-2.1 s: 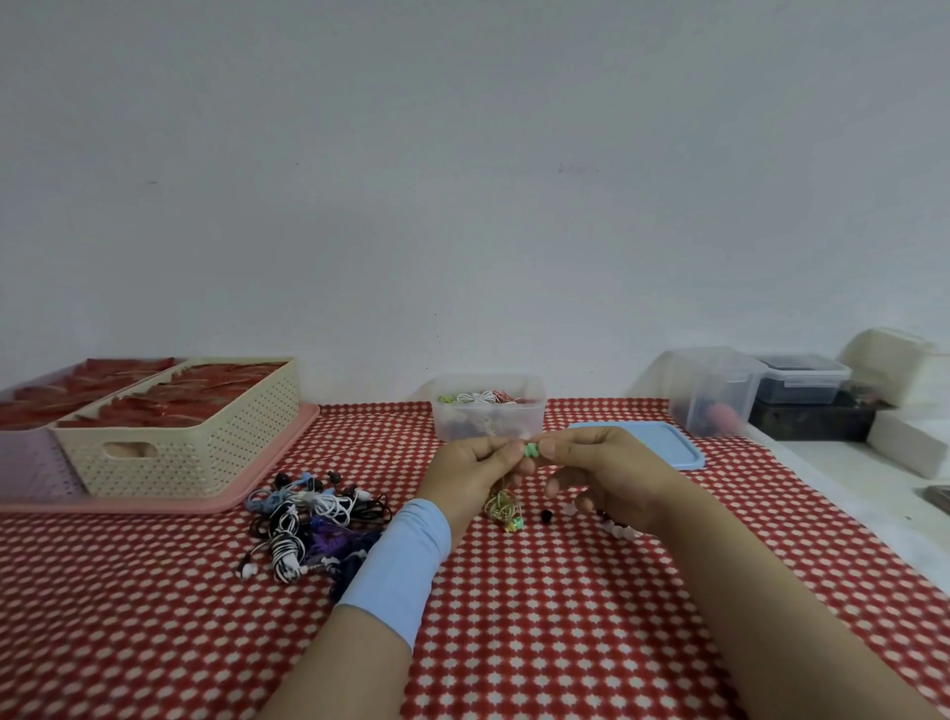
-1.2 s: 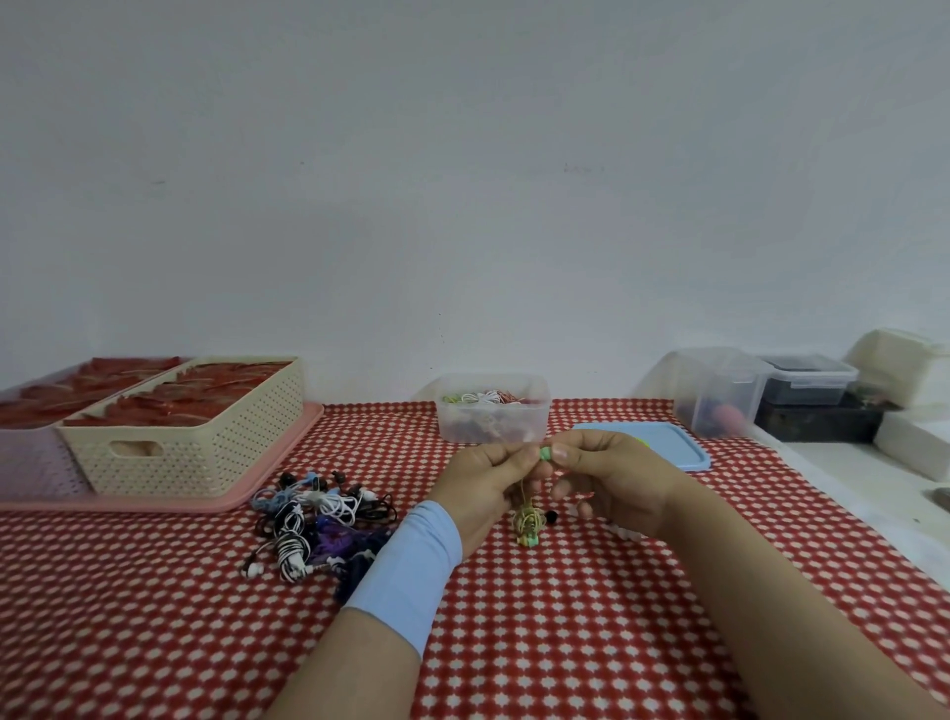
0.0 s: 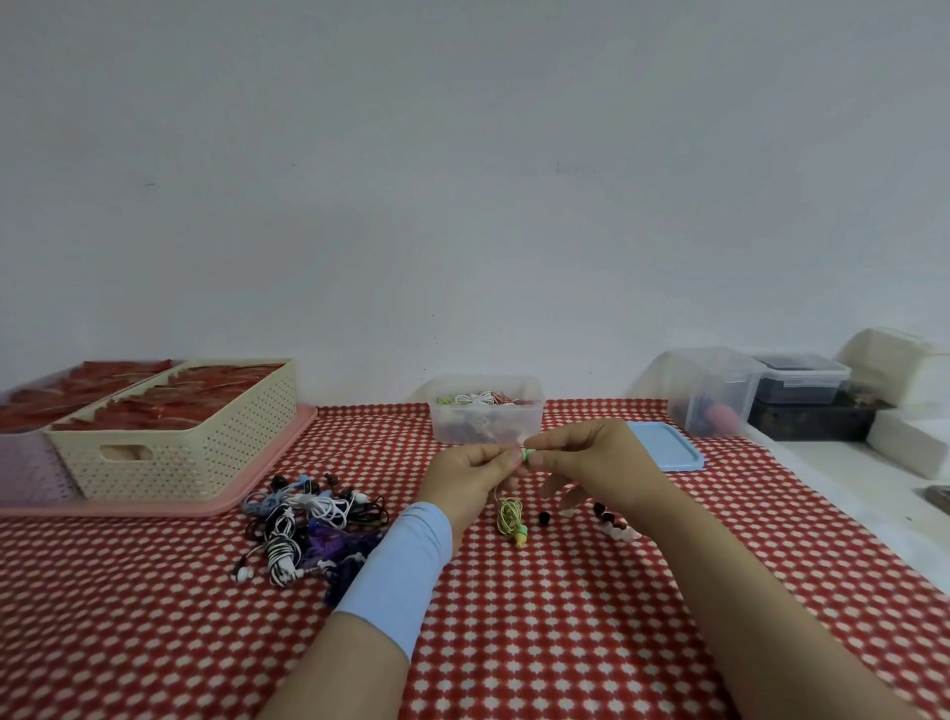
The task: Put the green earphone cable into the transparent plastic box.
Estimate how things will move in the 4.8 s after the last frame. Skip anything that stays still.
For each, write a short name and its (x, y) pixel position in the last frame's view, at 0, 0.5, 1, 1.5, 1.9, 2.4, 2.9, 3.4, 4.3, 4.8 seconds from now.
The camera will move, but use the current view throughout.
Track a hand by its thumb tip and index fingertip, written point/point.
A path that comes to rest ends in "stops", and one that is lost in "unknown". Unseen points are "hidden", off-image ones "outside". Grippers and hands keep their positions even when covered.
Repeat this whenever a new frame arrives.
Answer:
right hand: (530, 457)/(525, 447) (540, 458)/(521, 458) (533, 462)/(515, 466) (535, 471)/(520, 473) (535, 458)/(529, 454) (541, 451)/(525, 461) (540, 463)/(520, 467) (531, 452)/(524, 448) stops

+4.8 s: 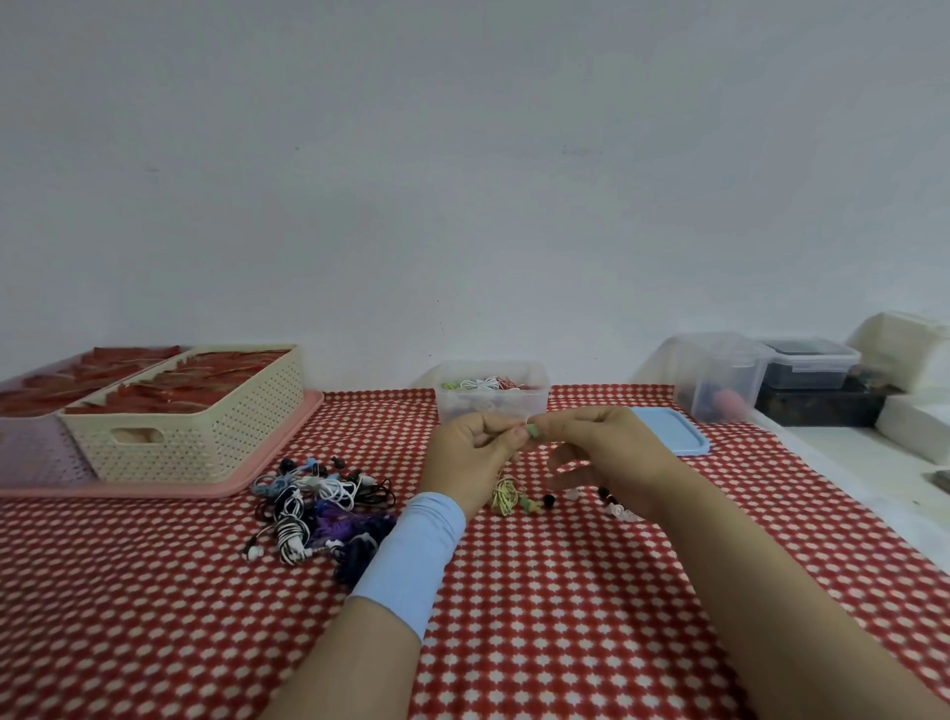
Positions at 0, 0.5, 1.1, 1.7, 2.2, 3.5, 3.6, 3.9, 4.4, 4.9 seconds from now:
green earphone cable: (508, 496) (502, 496) (501, 497) (508, 503) (503, 508) (494, 508) (493, 508) (493, 509) (506, 503) (519, 496)
left hand: (523, 433)/(532, 427) (528, 444)/(531, 439) (523, 440)/(531, 441) (531, 444)/(541, 447) (524, 440)/(524, 442) (509, 458)/(497, 445) (502, 458)/(493, 445) (507, 433)/(507, 438) (523, 485)/(521, 484) (515, 427)/(534, 427)
right hand: (536, 430)/(527, 432) (536, 442)/(534, 443) (535, 450)/(526, 440) (538, 450)/(520, 451) (569, 414)/(558, 421) (536, 468)/(527, 467) (531, 468)/(525, 468) (532, 461)/(532, 462) (535, 450)/(534, 449) (538, 426)/(526, 426)

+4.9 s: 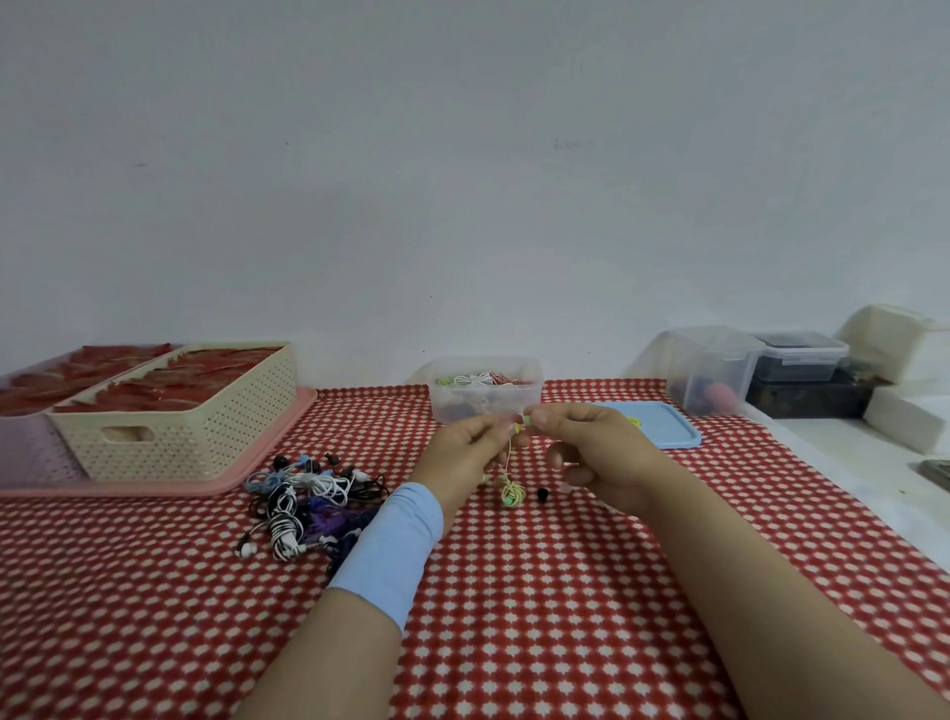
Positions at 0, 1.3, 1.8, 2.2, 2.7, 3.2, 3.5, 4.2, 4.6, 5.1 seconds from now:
green earphone cable: (512, 490) (502, 505) (511, 495) (507, 490) (509, 493) (510, 493) (503, 501) (512, 498) (511, 510) (513, 502)
left hand: (508, 421)/(527, 421) (515, 441)/(530, 443) (515, 437)/(526, 434) (515, 448)/(517, 440) (514, 441)/(520, 440) (512, 434)/(521, 441) (515, 438)/(529, 441) (516, 435)/(530, 445) (515, 439)/(527, 443) (518, 449)/(522, 442)
right hand: (531, 420)/(518, 421) (525, 439)/(513, 442) (529, 433)/(522, 435) (523, 448)/(518, 438) (525, 444)/(521, 439) (525, 445)/(519, 435) (531, 436)/(513, 441) (528, 431)/(511, 437) (523, 437)/(513, 444) (524, 446)/(519, 438)

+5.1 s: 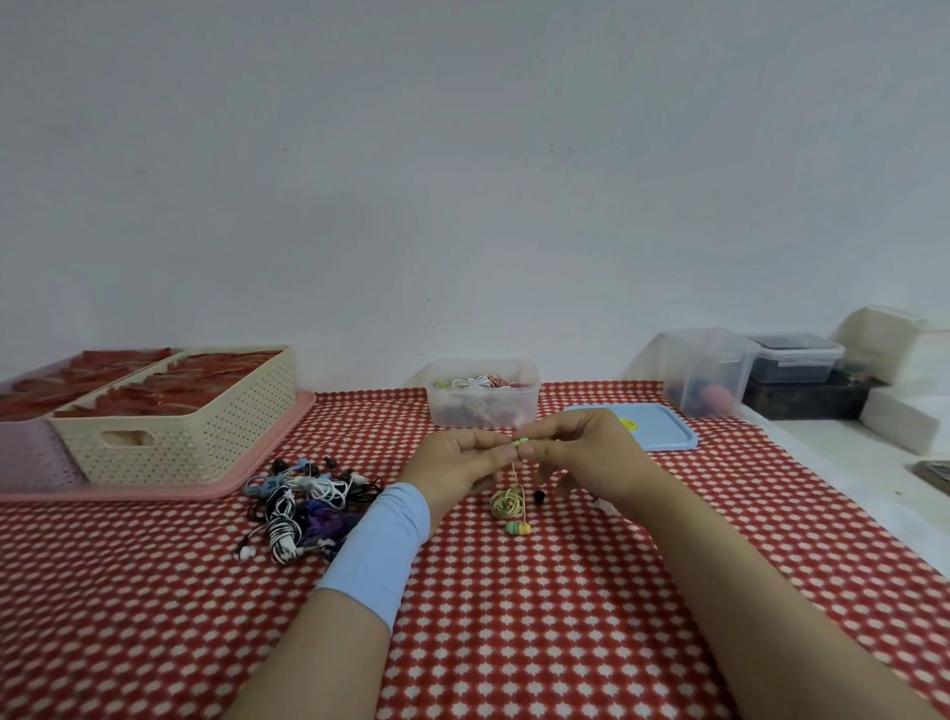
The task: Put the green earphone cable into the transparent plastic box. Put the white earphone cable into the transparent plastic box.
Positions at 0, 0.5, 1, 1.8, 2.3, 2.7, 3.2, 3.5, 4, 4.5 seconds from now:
green earphone cable: (509, 505) (515, 513) (516, 506) (502, 391) (517, 370) (506, 388) (496, 386) stops
white earphone cable: (327, 491) (327, 491) (327, 491) (327, 491) (327, 491) (327, 491) (327, 491) (327, 491) (320, 453) (308, 425)
green ear tip: (518, 442) (521, 453) (514, 442) (471, 369) (501, 362) hidden hidden hidden hidden hidden
left hand: (514, 452)/(519, 444) (517, 458)/(522, 449) (510, 451)/(515, 444) (469, 378)/(470, 366) (499, 365)/(501, 365) (495, 382)/(502, 386) (400, 388)/(414, 390) (324, 461)/(332, 462) (324, 437)/(317, 448) (309, 424)/(304, 423)
right hand: (520, 448)/(516, 441) (521, 448)/(515, 454) (517, 433)/(509, 440) (522, 383)/(515, 381) (530, 355)/(519, 358) (520, 378)/(510, 386) (417, 380)/(410, 388) (351, 474)/(330, 461) (331, 448)/(311, 431) (327, 452)/(318, 436)

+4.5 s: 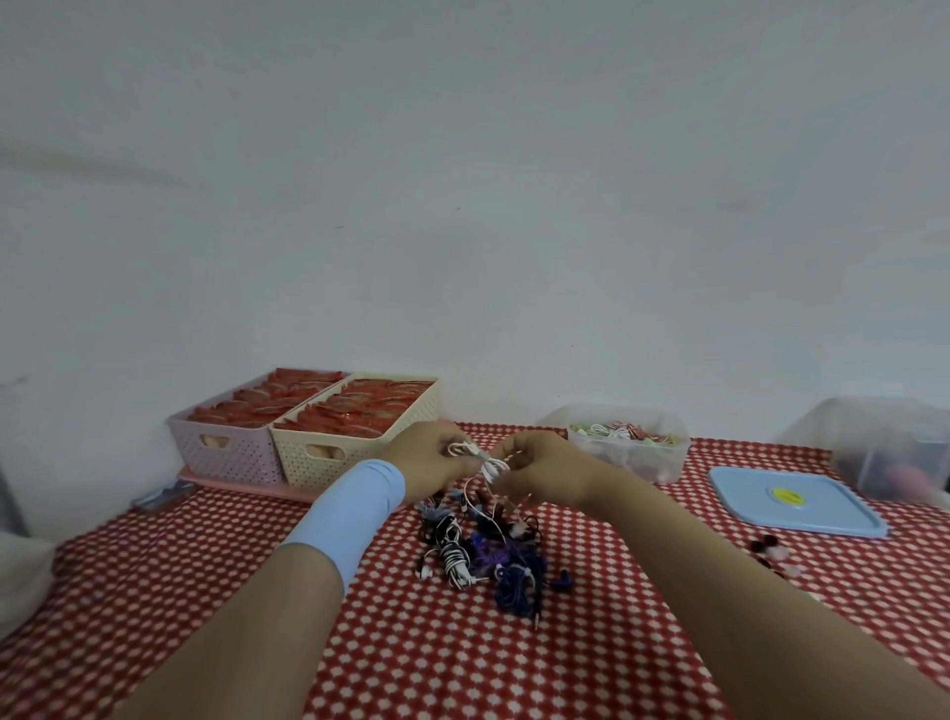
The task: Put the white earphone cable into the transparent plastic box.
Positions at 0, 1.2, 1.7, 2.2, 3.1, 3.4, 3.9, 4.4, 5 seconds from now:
white earphone cable: (481, 463) (614, 513) (657, 525) (656, 527) (671, 516) (668, 537) (670, 490) (681, 495) (666, 542)
translucent white ear tip: (725, 562) (725, 562) (725, 562) (725, 562) hidden hidden (689, 488) (688, 493) (694, 497)
left hand: (482, 462)/(474, 459) (600, 489)/(589, 472) (629, 512)/(655, 510) (642, 502)/(657, 515) (665, 499)/(674, 507) (665, 507)/(669, 495) (659, 474)/(678, 499) (681, 492)/(686, 485) (685, 500)/(700, 500)
right hand: (496, 490)/(488, 474) (701, 505)/(683, 499) (762, 517)/(748, 515) (725, 546)/(710, 538) (712, 537)/(700, 533) (701, 502)/(697, 506) (698, 491)/(688, 494) (697, 492)/(687, 493) (703, 499)/(685, 500)

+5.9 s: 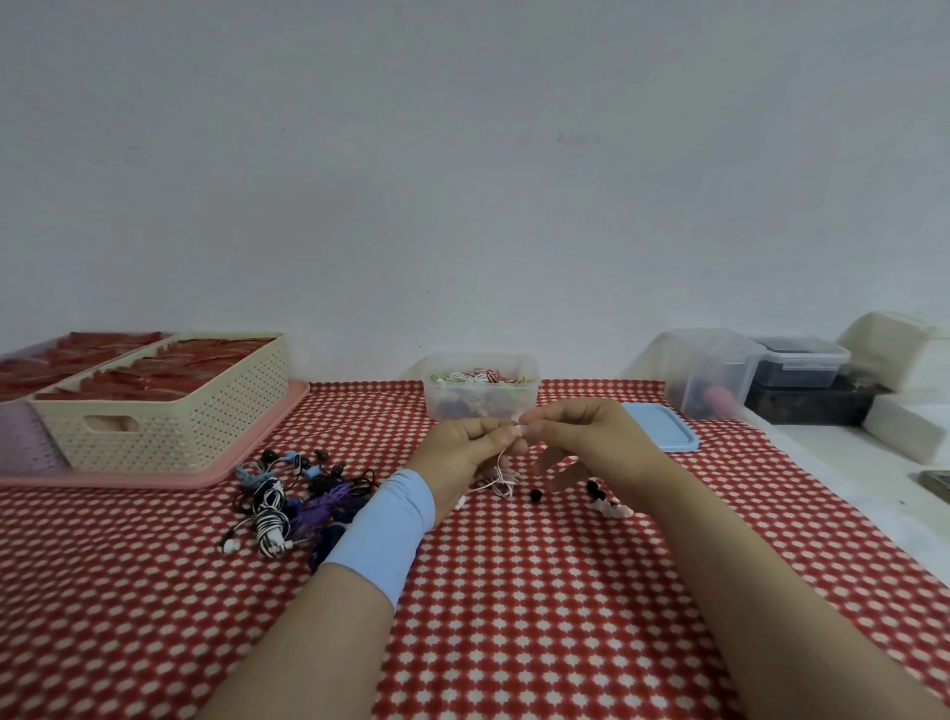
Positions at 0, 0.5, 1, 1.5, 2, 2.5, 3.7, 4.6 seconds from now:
translucent white ear tip: (518, 420) (521, 418) (540, 446) (558, 473) (576, 499) stops
left hand: (515, 431)/(527, 432) (518, 430)/(525, 429) (527, 433)/(533, 433) (526, 440)/(533, 436) (484, 524)/(478, 497) (506, 435)/(526, 442) (510, 420)/(532, 418) (511, 415)/(526, 422)
right hand: (526, 430)/(519, 427) (525, 436)/(524, 426) (537, 435)/(523, 434) (529, 443)/(520, 442) (585, 427)/(575, 422) (602, 490)/(594, 483) (529, 418)/(515, 424) (522, 417)/(508, 422)

